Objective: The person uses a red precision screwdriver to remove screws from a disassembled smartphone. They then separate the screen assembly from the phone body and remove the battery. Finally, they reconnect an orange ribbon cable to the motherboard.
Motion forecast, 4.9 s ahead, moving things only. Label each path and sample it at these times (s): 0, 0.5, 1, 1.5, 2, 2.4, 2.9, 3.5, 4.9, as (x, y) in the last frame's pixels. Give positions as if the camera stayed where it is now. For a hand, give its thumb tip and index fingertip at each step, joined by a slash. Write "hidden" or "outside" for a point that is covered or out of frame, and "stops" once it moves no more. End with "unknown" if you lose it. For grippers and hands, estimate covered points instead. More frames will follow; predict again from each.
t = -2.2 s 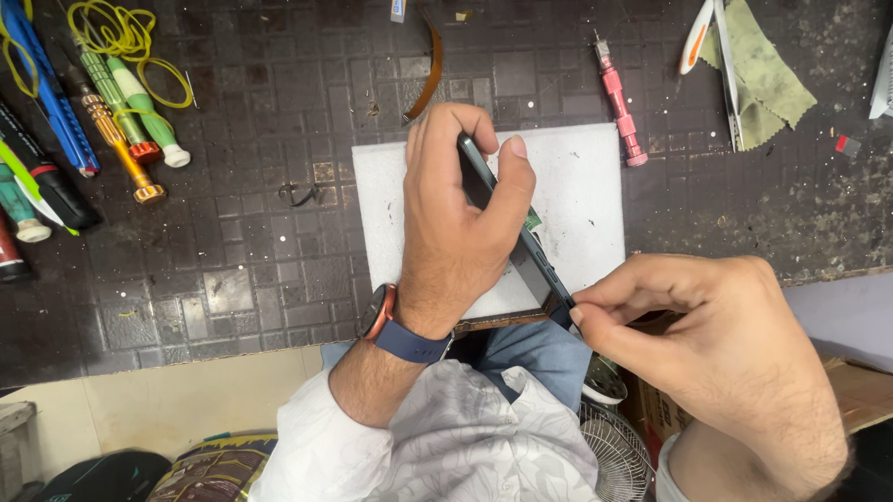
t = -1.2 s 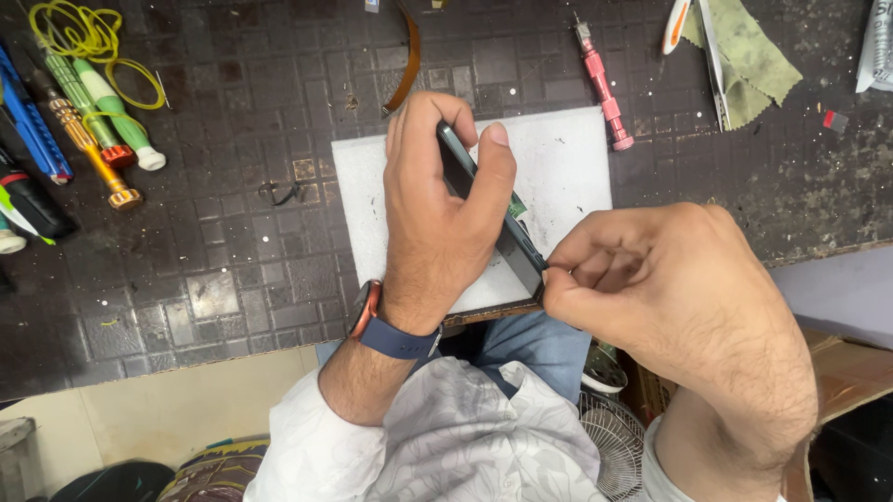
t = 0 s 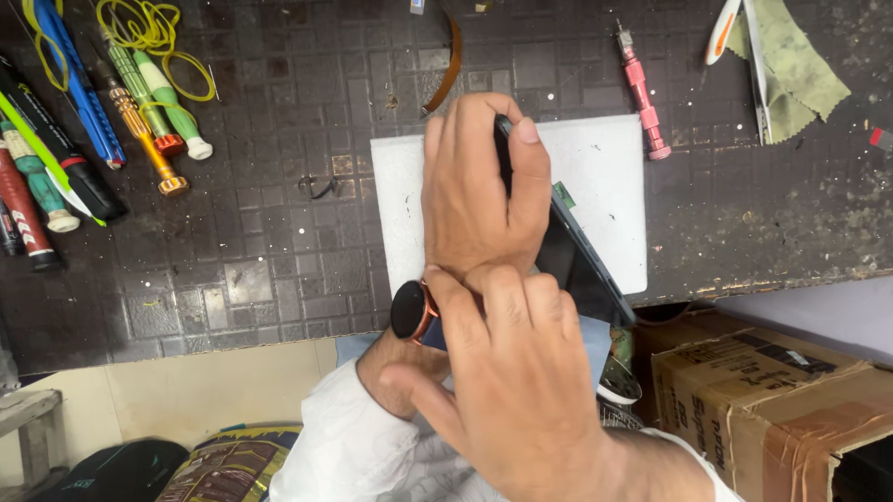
smartphone body with screen: (561, 240) (560, 233) (562, 239) (559, 238) (558, 233) (555, 243) (544, 239) (553, 267) (584, 271)
black phone back frame: (571, 223) (569, 213) (571, 221) (569, 221) (568, 219) (565, 231) (553, 224) (558, 255) (594, 266)
left hand: (525, 127)/(517, 126) (533, 120)/(517, 130) (535, 125)/(518, 133) (533, 128)/(514, 130) (525, 137)/(513, 139) (522, 138)/(515, 136) (507, 134)/(513, 145) (497, 137)/(522, 151) (542, 209)/(560, 75)
right hand: (393, 377)/(436, 272) (392, 340)/(422, 267) (394, 343)/(431, 274) (398, 342)/(431, 276) (541, 346)/(570, 298) (615, 299)/(623, 263) (582, 259)/(593, 252) (528, 176)/(536, 170) (506, 168)/(522, 137)

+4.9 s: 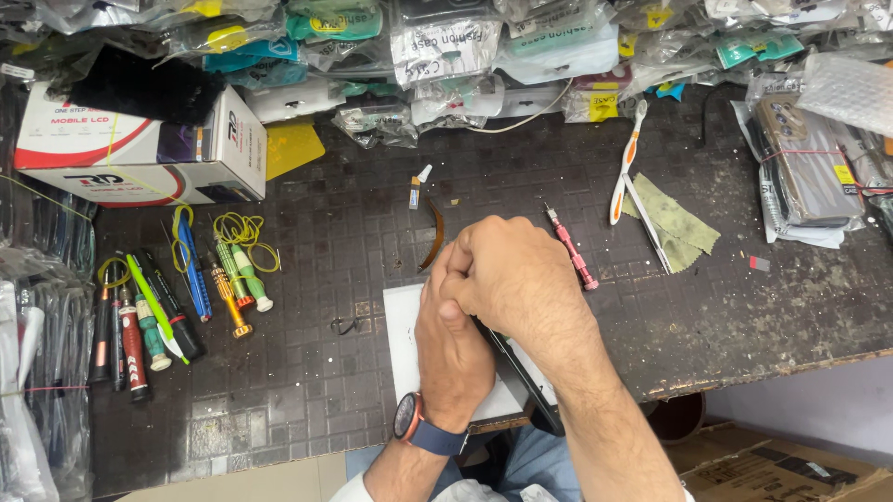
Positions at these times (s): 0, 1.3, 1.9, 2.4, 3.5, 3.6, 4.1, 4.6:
smartphone body with screen: (508, 357) (520, 362) (523, 370) (494, 319) (520, 335) (523, 340) (529, 339) (536, 358)
black phone back frame: (513, 353) (526, 362) (531, 367) (504, 317) (525, 332) (527, 338) (534, 337) (539, 355)
left hand: (447, 309)/(477, 244) (495, 314)/(453, 264) (516, 305)/(445, 264) (490, 319)/(425, 245) (535, 351)/(499, 263) (537, 354)/(503, 266) (548, 369)/(527, 285) (558, 376)/(553, 317)
right hand: (454, 298)/(463, 279) (450, 277)/(474, 276) (467, 302)/(473, 280) (493, 269)/(506, 244) (571, 383)/(565, 341) (572, 390)/(566, 345) (580, 385)/(572, 314) (578, 402)/(573, 371)

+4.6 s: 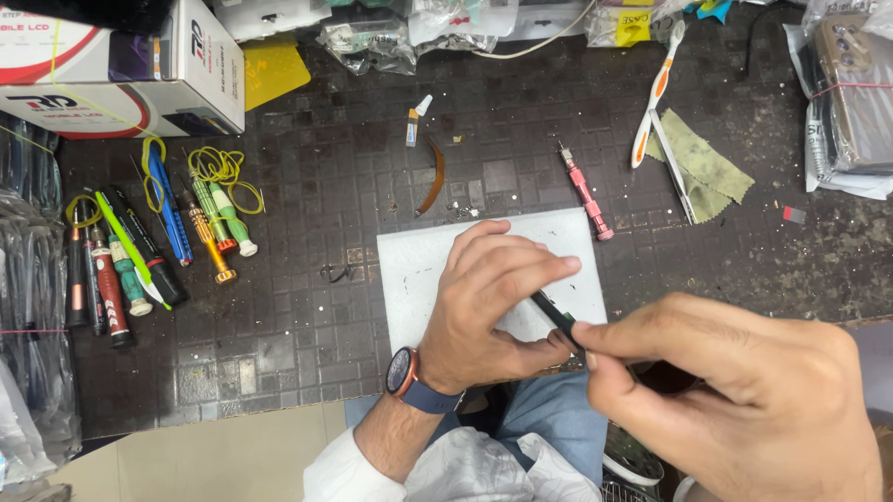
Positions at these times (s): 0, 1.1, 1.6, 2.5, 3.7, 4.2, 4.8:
smartphone body with screen: (550, 312) (504, 269) (499, 296) (491, 294) (483, 289) (474, 281) (463, 276)
black phone back frame: (554, 310) (509, 262) (504, 291) (496, 289) (485, 284) (474, 275) (464, 265)
left hand: (572, 332)/(572, 267) (445, 263)/(393, 174) (444, 230)/(456, 229) (441, 237)/(455, 235) (441, 240)/(453, 238) (440, 243)/(452, 241) (437, 248)/(448, 243)
right hand: (597, 361)/(593, 327) (560, 307)/(577, 301) (560, 351)/(562, 326) (562, 346)/(550, 319) (500, 299)/(506, 281) (488, 285)/(485, 274) (479, 277)/(483, 270)

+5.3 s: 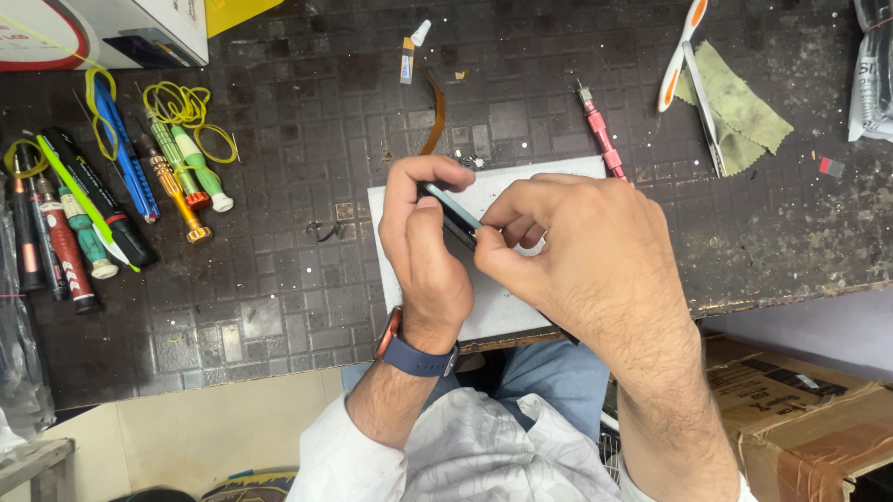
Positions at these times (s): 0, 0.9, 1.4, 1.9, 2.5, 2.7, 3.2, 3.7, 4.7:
smartphone body with screen: (467, 237) (481, 276) (481, 279) (481, 279) (479, 283) (479, 282) (480, 283) (476, 274) (479, 274)
black phone back frame: (472, 220) (513, 217) (519, 214) (522, 215) (524, 212) (530, 210) (518, 118) (483, 94) (503, 97)
left hand: (428, 206)/(456, 180) (411, 223)/(419, 191) (416, 232)/(414, 195) (421, 241)/(416, 204) (416, 251)/(397, 218) (413, 252)/(391, 216) (413, 244)/(395, 214) (414, 242)/(396, 210) (417, 260)/(387, 227)
right hand: (491, 238)/(503, 233) (534, 214)/(543, 196) (549, 207)/(553, 186) (554, 200)/(551, 177) (569, 195)/(567, 180) (578, 190)/(575, 174) (576, 89)/(566, 76) (525, 59)/(516, 45) (487, 347)/(527, 241)

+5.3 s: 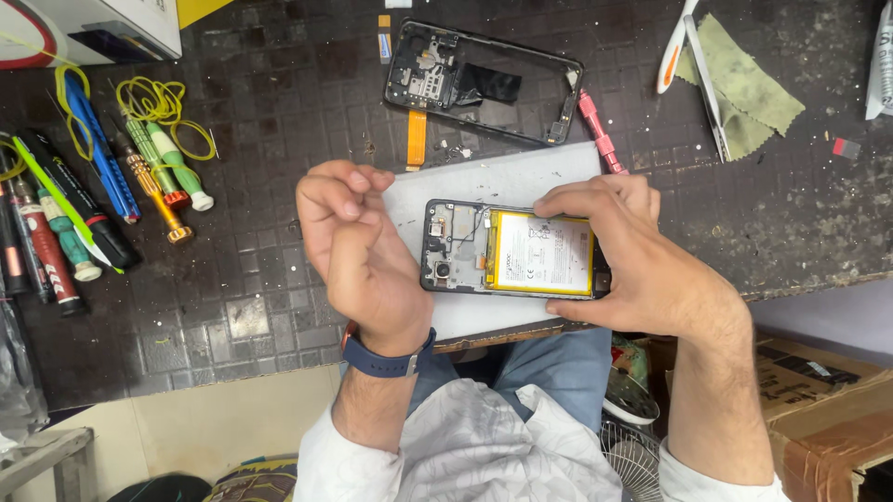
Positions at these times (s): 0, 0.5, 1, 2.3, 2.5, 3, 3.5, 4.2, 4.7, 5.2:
yellow-edged phone battery: (540, 254) (545, 254) (535, 250) (540, 250) (571, 223) (684, 143) (673, 148) (626, 108) stops
pinkish-red precision screwdriver: (596, 128) (596, 128) (596, 128) (596, 128) (596, 128) (596, 128) (596, 128) (596, 128) (575, 114) (602, 117)
left hand: (367, 225)/(352, 208) (345, 221)/(326, 220) (470, 262)/(443, 205) (504, 308)/(475, 228) stops
right hand: (557, 310)/(543, 208) (552, 321)/(543, 215) (560, 297)/(544, 226) (572, 206)/(582, 212) (642, 183)/(638, 186) (761, 156)/(744, 153) (744, 159)/(722, 159) (698, 156)/(710, 138) (603, 163)/(614, 158) (655, 164)/(664, 155)

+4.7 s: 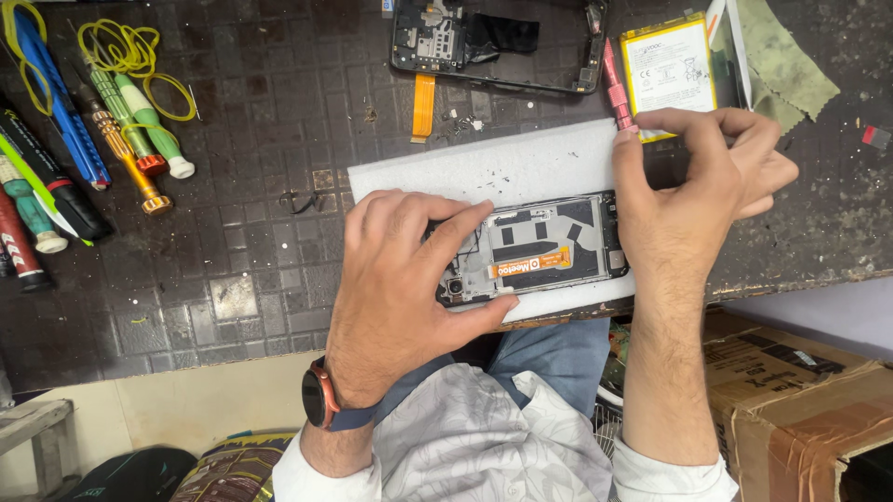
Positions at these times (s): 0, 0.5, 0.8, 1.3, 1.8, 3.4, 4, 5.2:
pinkish-red precision screwdriver: (617, 86) (647, 92) (676, 103) (743, 163) (727, 236) (682, 241) (703, 251) (650, 270)
right hand: (624, 143)/(638, 138) (682, 147)/(692, 138) (724, 146)/(719, 141) (807, 210)/(784, 172) (774, 268)/(759, 212) (701, 295)/(709, 236) (777, 290)/(761, 236) (613, 270)/(629, 264)

